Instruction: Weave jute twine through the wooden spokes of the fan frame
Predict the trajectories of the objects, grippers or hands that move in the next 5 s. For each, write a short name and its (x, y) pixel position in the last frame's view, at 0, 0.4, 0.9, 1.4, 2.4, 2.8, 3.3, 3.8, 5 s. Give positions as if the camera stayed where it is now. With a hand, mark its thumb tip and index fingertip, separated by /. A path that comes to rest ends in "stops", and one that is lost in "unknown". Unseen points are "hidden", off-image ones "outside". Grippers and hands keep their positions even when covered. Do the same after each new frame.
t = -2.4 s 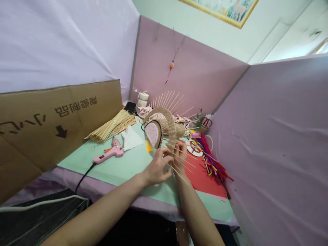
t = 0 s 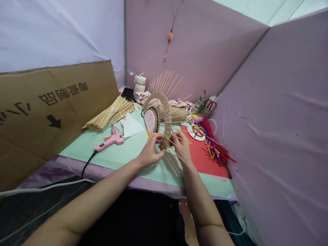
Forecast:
fan frame with wooden spokes: (160, 119) (159, 119) (161, 121) (156, 118) stops
loose strand of jute twine: hidden hidden (171, 146) (167, 139) (166, 155) (163, 157) (174, 149) (171, 155) (162, 139)
left hand: (164, 150)/(165, 138) (165, 148)/(162, 138) (164, 150)/(161, 140) (161, 149)/(158, 140) (156, 145)/(156, 134) (156, 145)/(156, 134) (155, 145)/(155, 134) (155, 146)/(156, 135) (156, 147)/(156, 136)
right hand: (172, 133)/(173, 138) (171, 135)/(172, 140) (175, 139)/(175, 144) (172, 134)/(171, 138) (177, 167)/(177, 169) (176, 173)/(174, 173) (188, 156)/(189, 160) (188, 165)/(186, 169) (162, 140)/(163, 144)

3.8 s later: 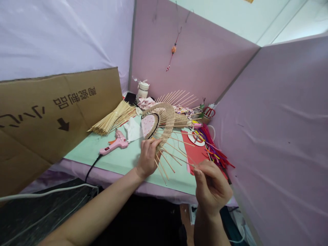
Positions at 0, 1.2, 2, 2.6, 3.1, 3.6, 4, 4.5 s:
loose strand of jute twine: (179, 159) (167, 144) (165, 145) (177, 150) (179, 150) (177, 147) hidden hidden
left hand: (162, 150)/(162, 140) (162, 152)/(162, 141) (161, 151)/(164, 146) (160, 151)/(163, 149) (160, 151)/(163, 149) (160, 151)/(163, 149) (161, 152)/(164, 149) (153, 165)/(164, 146)
right hand: (195, 169)/(195, 173) (167, 145)/(168, 149) (165, 144)/(164, 148) (184, 153)/(185, 154) (193, 156)/(192, 154) (191, 146)/(191, 149) (174, 130)/(170, 131) (173, 132)/(170, 134)

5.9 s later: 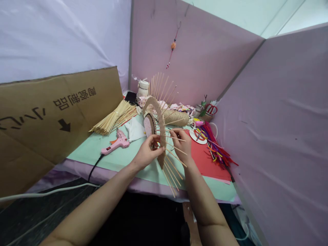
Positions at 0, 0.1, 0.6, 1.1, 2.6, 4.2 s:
loose strand of jute twine: (169, 132) (170, 137) (175, 146) (174, 145) hidden (155, 129)
left hand: (165, 148)/(162, 140) (165, 148)/(162, 140) (165, 148)/(162, 140) (164, 148)/(162, 139) (164, 143)/(164, 144) (155, 144)/(155, 145)
right hand: (171, 132)/(170, 134) (175, 132)/(174, 135) (188, 148)/(184, 146) (186, 147)/(183, 146) (163, 125)/(163, 124) unknown

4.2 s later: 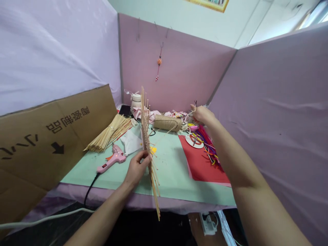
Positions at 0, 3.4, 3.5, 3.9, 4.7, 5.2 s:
fan frame with wooden spokes: (147, 140) hidden (141, 134) (142, 137) (143, 142) (142, 142)
loose strand of jute twine: (165, 138) (165, 138) (165, 138) (165, 138) (153, 139) (165, 136)
thin black cord: hidden (131, 102) (131, 102) (128, 107) (130, 114) (130, 114)

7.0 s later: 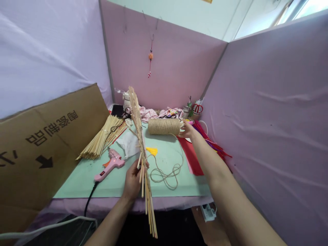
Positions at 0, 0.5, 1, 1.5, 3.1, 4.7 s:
fan frame with wooden spokes: (140, 143) (144, 145) (147, 144) (145, 141) (136, 141) (143, 153)
spool of jute twine: (165, 126) (165, 124) (166, 123) (166, 123) hidden (177, 117)
loose strand of jute twine: (167, 175) (167, 175) (169, 165) (175, 142) (162, 152) (172, 161)
left hand: (146, 166)/(147, 166) (150, 164)/(149, 166) (152, 162)/(151, 163) (150, 162)/(150, 163) (132, 144)/(133, 146) (178, 105)/(172, 97)
right hand: (179, 118)/(178, 124) (172, 129)/(178, 125) unknown

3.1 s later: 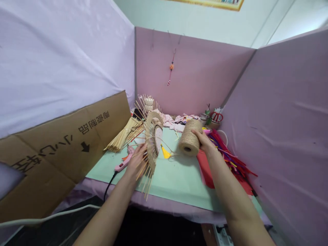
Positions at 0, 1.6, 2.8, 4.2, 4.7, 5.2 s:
fan frame with wooden spokes: (152, 140) (158, 148) stops
spool of jute twine: hidden (192, 123) (163, 112) (173, 122) (183, 117) (166, 111)
loose strand of jute twine: (174, 155) (183, 166) (196, 173) (187, 169) (183, 170) (208, 155)
left hand: (148, 143)/(148, 145) (194, 111)/(188, 104) (162, 102)/(160, 93) (165, 124)/(165, 121) (163, 105)/(166, 109) (153, 104)/(152, 104)

